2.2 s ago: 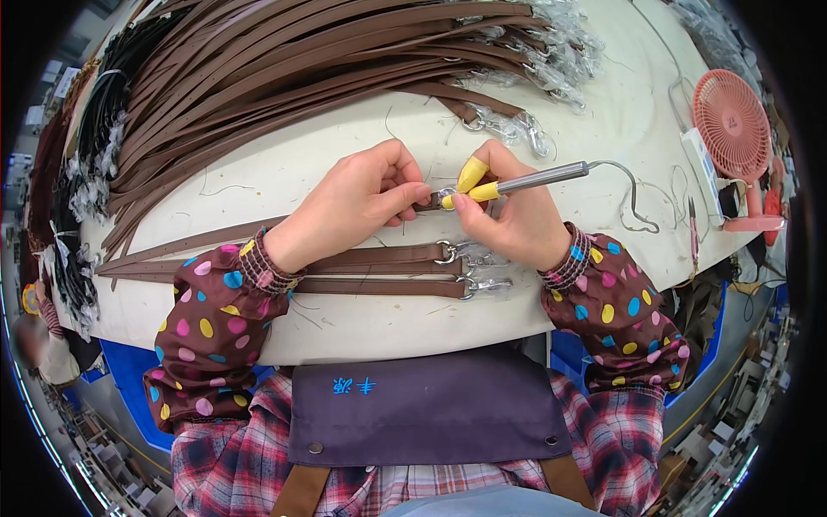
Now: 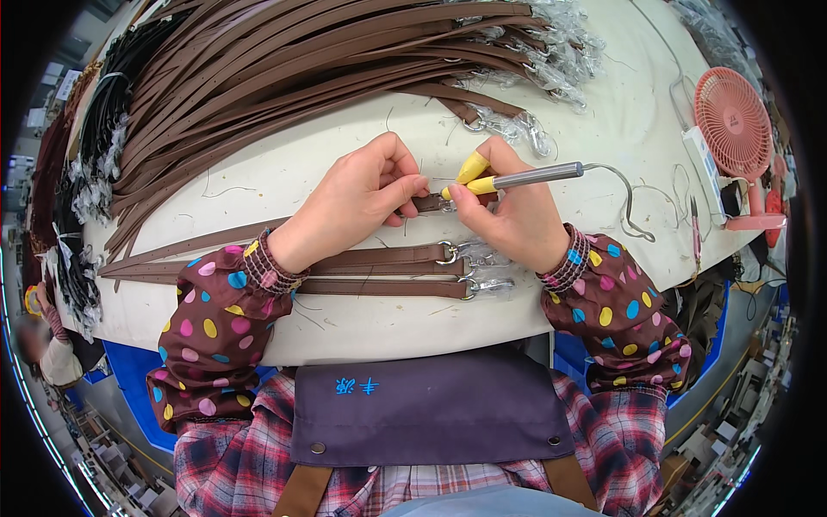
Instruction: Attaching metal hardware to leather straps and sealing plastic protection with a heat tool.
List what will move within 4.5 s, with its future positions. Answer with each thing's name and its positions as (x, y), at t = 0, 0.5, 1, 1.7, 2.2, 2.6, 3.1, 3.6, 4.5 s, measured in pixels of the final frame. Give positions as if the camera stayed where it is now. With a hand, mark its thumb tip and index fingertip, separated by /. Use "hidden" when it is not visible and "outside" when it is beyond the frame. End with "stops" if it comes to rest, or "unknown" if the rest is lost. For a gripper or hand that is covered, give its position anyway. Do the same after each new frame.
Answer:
yellow and silver corded heat tool: (512, 181) (511, 180) (511, 180) (502, 196) (507, 195) (511, 186) (509, 190) (504, 195) (498, 250)
right hand: (451, 192)/(472, 178) (452, 192)/(471, 178) (453, 191)/(471, 176) (466, 196)/(469, 170) (465, 189)/(467, 172) (466, 173)/(471, 160) (469, 176)/(471, 164) (463, 195)/(469, 168) (469, 279)/(459, 230)

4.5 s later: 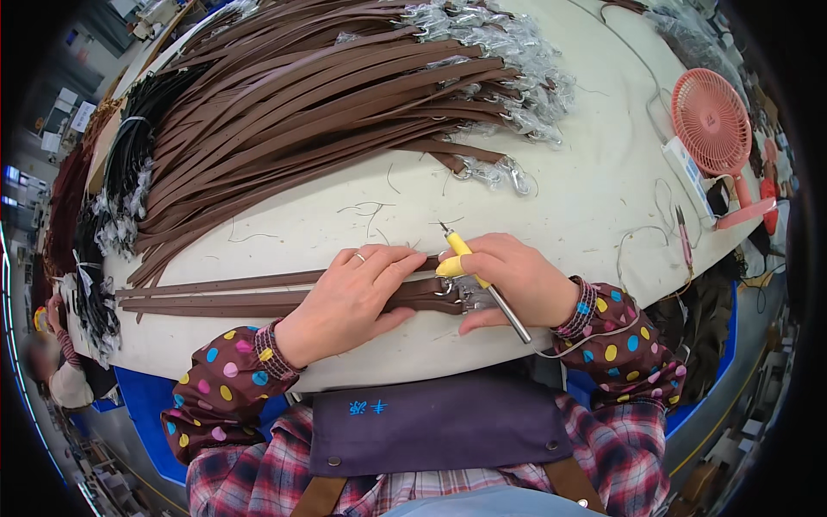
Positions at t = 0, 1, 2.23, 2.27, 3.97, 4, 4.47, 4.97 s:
yellow and silver corded heat tool: (487, 283) (533, 225) (476, 245) (476, 245) (483, 217) stops
brown leather strap with metal clasp: (295, 278) (266, 285) stops
brown leather strap with metal clasp: hidden (317, 194) (302, 269) (302, 268) (288, 272) stops
left hand: (405, 319)/(423, 257) (363, 170)/(364, 169) (420, 255)/(406, 230) (420, 255)/(408, 232) (407, 234)/(396, 236) stops
right hand: (464, 311)/(450, 267) (498, 212)/(504, 197) (448, 246)/(450, 230) (449, 247)/(450, 231) (432, 239)/(449, 226) stops

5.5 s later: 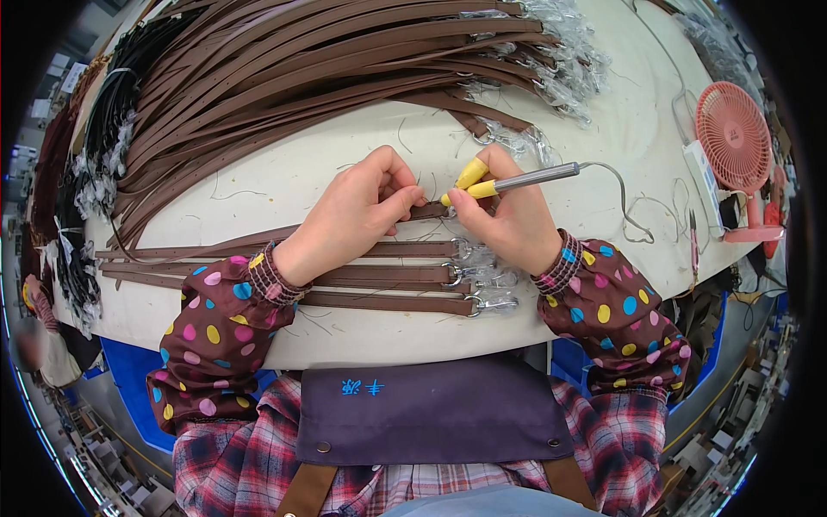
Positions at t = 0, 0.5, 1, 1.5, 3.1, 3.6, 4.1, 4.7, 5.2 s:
yellow and silver corded heat tool: (508, 184) (502, 184) (501, 184) (495, 212) (511, 190) (509, 190) stops
left hand: (420, 191)/(404, 193) (415, 191)/(402, 192) (416, 190)/(401, 193) (420, 221)/(410, 195) (426, 201)/(417, 200) unknown
right hand: (450, 198)/(467, 185) (446, 198)/(469, 184) (446, 198)/(470, 183) (460, 213)/(461, 187) (450, 203)/(474, 192) (448, 205)/(473, 192) (448, 205)/(473, 193) (450, 196)/(472, 186) (449, 196)/(472, 185)

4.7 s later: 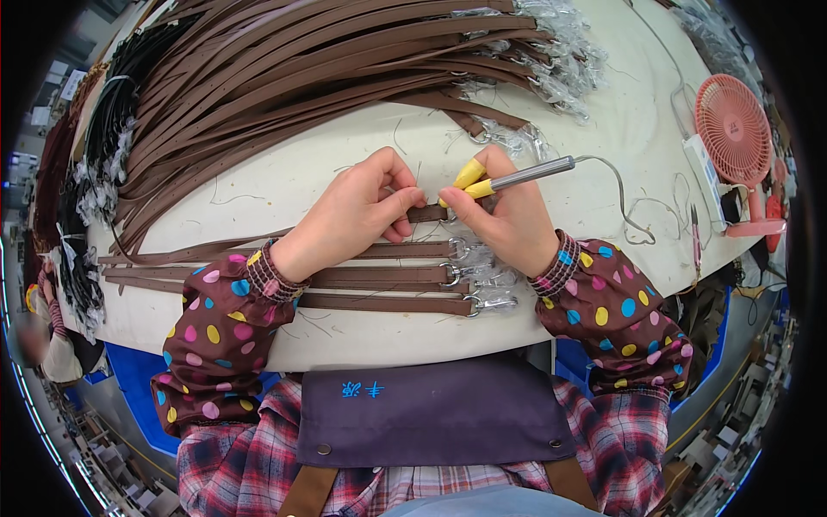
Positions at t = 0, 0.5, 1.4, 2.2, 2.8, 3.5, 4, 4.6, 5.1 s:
yellow and silver corded heat tool: (504, 182) (503, 182) (496, 209) (512, 185) (496, 213) (515, 248) (535, 229) (552, 202) (514, 181)
brown leather strap with metal clasp: (274, 235) (274, 234) (334, 220) (258, 239) (273, 244) (304, 241) stops
brown leather strap with metal clasp: hidden hidden hidden hidden hidden hidden (302, 104) (302, 174) (290, 211)
right hand: (445, 196)/(467, 185) (443, 196)/(467, 184) (467, 219)/(465, 190) (465, 187)/(470, 165) (459, 238)/(461, 191) (481, 281)/(478, 233) (494, 242)/(501, 201) (515, 195)/(520, 170) (481, 179)/(485, 154)

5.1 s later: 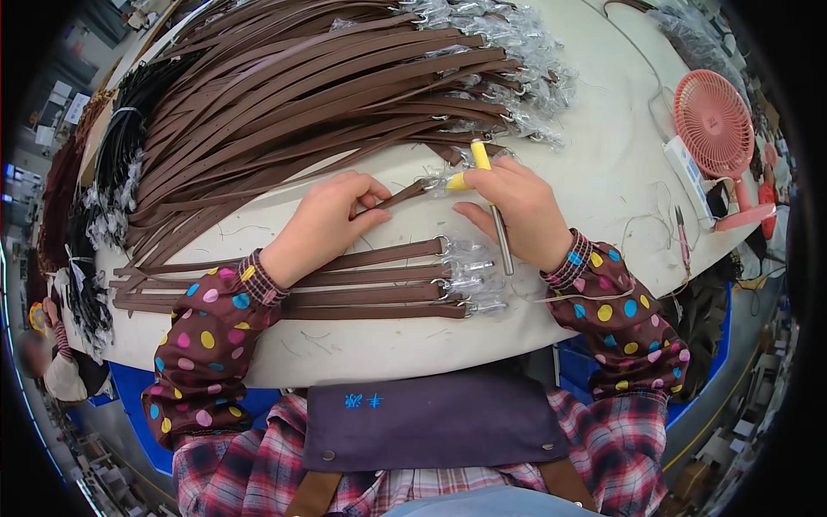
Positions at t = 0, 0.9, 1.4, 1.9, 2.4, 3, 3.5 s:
yellow and silver corded heat tool: (494, 204) (482, 222) (505, 195) (487, 190) (484, 198) stops
brown leather strap with metal clasp: (291, 242) (264, 248) (286, 245) stops
left hand: (380, 216)/(384, 192) (400, 235)/(397, 214) (418, 234)/(410, 223) (411, 218)/(400, 217) stops
right hand: (464, 205)/(465, 181) (460, 225)/(453, 213) (464, 192)/(444, 174) (428, 211)/(449, 201) (428, 219)/(448, 208) stops

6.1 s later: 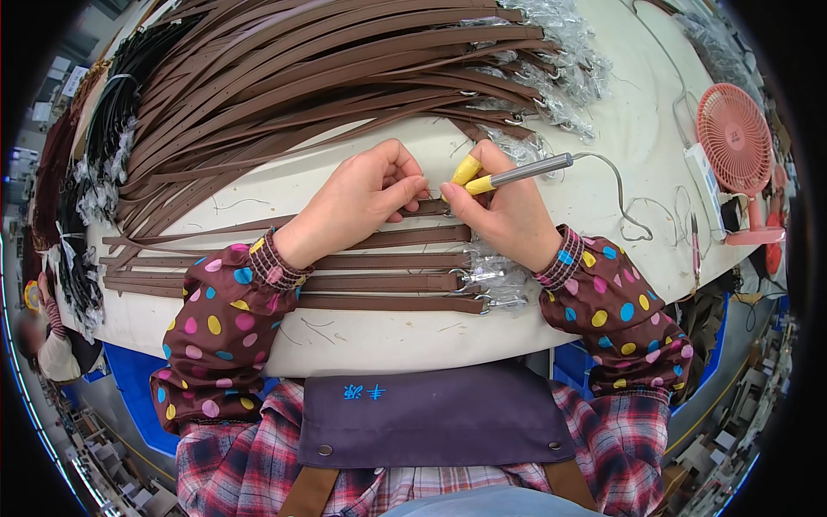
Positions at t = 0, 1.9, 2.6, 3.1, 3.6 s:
yellow and silver corded heat tool: (504, 178) (541, 179) (507, 177) stops
left hand: (424, 178)/(413, 184) (426, 218)/(424, 195) (428, 202)/(415, 199) stops
right hand: (443, 190)/(468, 184) (479, 175)/(470, 160) (448, 195)/(468, 183) stops

